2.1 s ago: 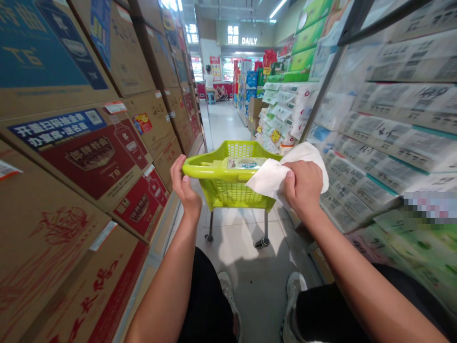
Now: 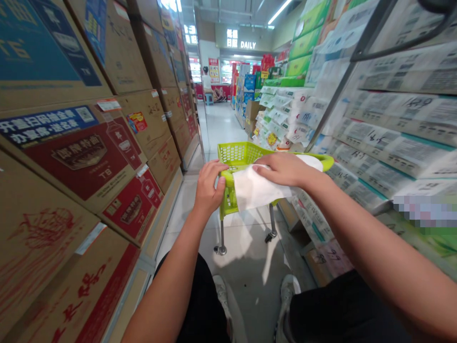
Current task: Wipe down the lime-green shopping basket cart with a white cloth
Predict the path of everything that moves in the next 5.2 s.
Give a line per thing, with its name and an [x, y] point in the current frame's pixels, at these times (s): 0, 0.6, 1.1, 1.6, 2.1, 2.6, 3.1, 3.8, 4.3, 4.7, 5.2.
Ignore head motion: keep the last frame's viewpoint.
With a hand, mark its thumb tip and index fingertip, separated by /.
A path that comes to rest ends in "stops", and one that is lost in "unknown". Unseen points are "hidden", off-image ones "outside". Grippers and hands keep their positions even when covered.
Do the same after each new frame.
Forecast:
white cloth: [271, 183] [282, 179] [280, 177] [279, 178] [278, 184] [280, 181] [284, 181] [289, 186] [286, 185] [276, 183] [281, 186]
left hand: [225, 175]/[230, 170] [225, 172]/[230, 175] [216, 171]/[224, 174] [217, 173]/[225, 176] [220, 171]/[225, 174] [221, 173]/[227, 176] [223, 175]/[228, 178] [237, 184]/[239, 185] [225, 181]/[232, 183] [221, 180]/[229, 181] [226, 183]/[236, 183]
right hand: [256, 165]/[253, 165] [270, 166]/[271, 167] [280, 165]/[276, 162] [266, 161]/[272, 169] [268, 168]/[268, 166] [266, 170]/[267, 165] [258, 158]/[268, 167] [264, 167]/[273, 175] [259, 191]/[260, 185] [244, 177]/[255, 184] [249, 176]/[259, 185]

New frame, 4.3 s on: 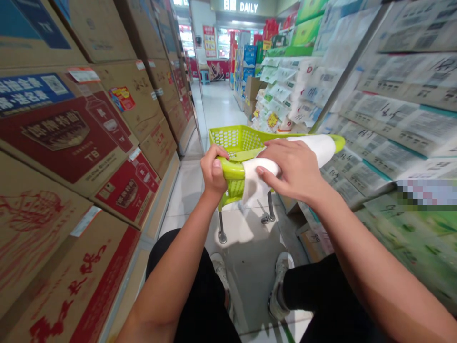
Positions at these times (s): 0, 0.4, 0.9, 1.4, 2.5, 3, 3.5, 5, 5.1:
lime-green shopping cart: [244, 162] [244, 158] [243, 156] [243, 162] [244, 173] [248, 172] [250, 168] [249, 169] [253, 171]
white cloth: [286, 164] [275, 163] [280, 166] [290, 149] [317, 171] [302, 174] [302, 170] [297, 170] [278, 181]
left hand: [218, 159]/[226, 163] [213, 158]/[223, 161] [218, 162]/[231, 163] [244, 178]/[243, 150] [230, 170]/[227, 169] [238, 181]/[228, 179] [230, 176]/[226, 176] [237, 177]/[232, 181] [240, 178]/[234, 182]
right hand: [256, 170]/[257, 165] [239, 155]/[252, 165] [245, 155]/[257, 166] [285, 120]/[288, 141] [267, 176]/[279, 173] [248, 178]/[262, 178] [263, 171]/[275, 171] [259, 177]/[265, 176] [237, 180]/[244, 182]

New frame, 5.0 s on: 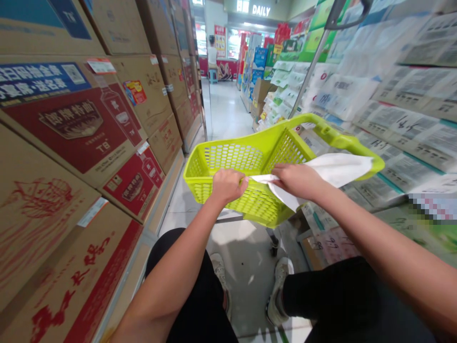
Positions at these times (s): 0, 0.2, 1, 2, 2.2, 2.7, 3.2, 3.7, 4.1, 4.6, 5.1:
lime-green shopping cart: [261, 171] [264, 174] [269, 173] [271, 164] [270, 165] [276, 172] [275, 170] [270, 168] [267, 169] [267, 169] [273, 169]
white cloth: [311, 176] [290, 186] [297, 181] [256, 184] [264, 182] [308, 182] [291, 183] [282, 183] [277, 191] [269, 189] [267, 192]
left hand: [248, 178]/[241, 182] [251, 180]/[244, 183] [205, 170]/[205, 164] [220, 178]/[217, 166] [216, 177]/[215, 164] [212, 174]/[211, 163] [257, 190]/[256, 184] [248, 184]/[249, 181] [241, 183]/[244, 180] [245, 184]/[240, 181] [241, 189]/[229, 189]
right hand: [271, 180]/[276, 180] [248, 182]/[254, 184] [264, 182]/[274, 183] [221, 191]/[228, 188] [248, 182]/[254, 181] [272, 185]/[277, 179] [265, 186]/[263, 175] [304, 177]/[306, 194] [287, 208]/[283, 225] [265, 174]/[266, 171] [275, 173]/[289, 180]

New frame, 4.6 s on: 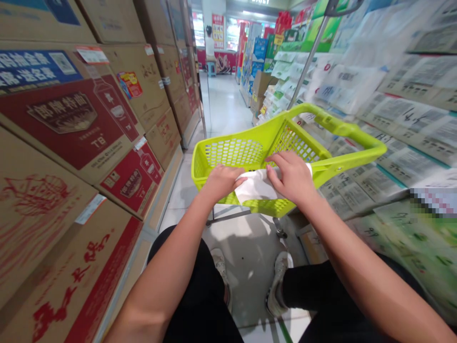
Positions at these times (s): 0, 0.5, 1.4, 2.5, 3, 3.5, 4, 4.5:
lime-green shopping cart: [268, 164] [274, 163] [284, 149] [274, 149] [272, 148] [275, 149] stops
white cloth: [270, 184] [268, 187] [270, 175] [296, 151] [288, 157] [270, 167] [273, 168] [285, 161]
left hand: [246, 179]/[240, 176] [242, 184]/[229, 184] [248, 169]/[235, 174] [252, 177]/[245, 176] [243, 162]/[235, 173] [236, 165]/[231, 176] [241, 166]/[235, 177] [243, 162]/[241, 158]
right hand: [267, 168]/[267, 166] [276, 168]/[290, 175] [258, 160]/[256, 163] [283, 145]/[281, 154] [272, 154]/[272, 157] [251, 169]/[251, 168] [246, 171]/[248, 170] [261, 162]/[262, 166]

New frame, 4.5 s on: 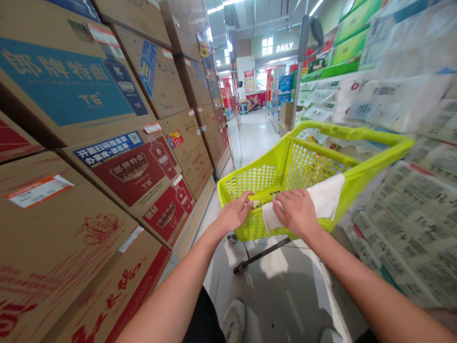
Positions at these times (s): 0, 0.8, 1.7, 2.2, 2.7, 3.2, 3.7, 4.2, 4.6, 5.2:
white cloth: [307, 202] [290, 208] [307, 204] [322, 196] [319, 196] [304, 199] [285, 211] [288, 212] [290, 216] [322, 199]
left hand: [253, 202]/[254, 196] [258, 207]/[255, 213] [255, 203]/[257, 200] [256, 205]/[256, 211] [255, 205]/[254, 213] [252, 203]/[255, 209] [255, 214]/[251, 215] [256, 212]/[252, 213] [257, 211]/[250, 209] [255, 204]/[251, 214]
right hand: [274, 202]/[278, 206] [266, 210]/[268, 209] [280, 200]/[282, 203] [295, 189]/[298, 196] [292, 189]/[297, 196] [282, 194]/[286, 200] [287, 204]/[279, 202] [314, 195]/[324, 209] [315, 184]/[322, 170] [290, 193]/[298, 199]

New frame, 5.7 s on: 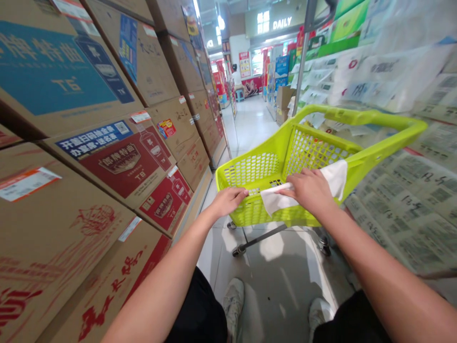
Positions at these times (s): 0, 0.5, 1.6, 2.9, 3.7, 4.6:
white cloth: [307, 189] [287, 197] [279, 197] [304, 186] [282, 193] [293, 192]
left hand: [248, 191]/[245, 202] [246, 192]/[244, 197] [248, 187]/[244, 195] [240, 187]/[237, 196] [241, 187]/[238, 196] [242, 185]/[242, 194]
right hand: [277, 190]/[291, 188] [261, 195]/[273, 192] [253, 201]/[258, 190] [280, 180]/[282, 186] [267, 185]/[274, 188] [279, 183]/[281, 186]

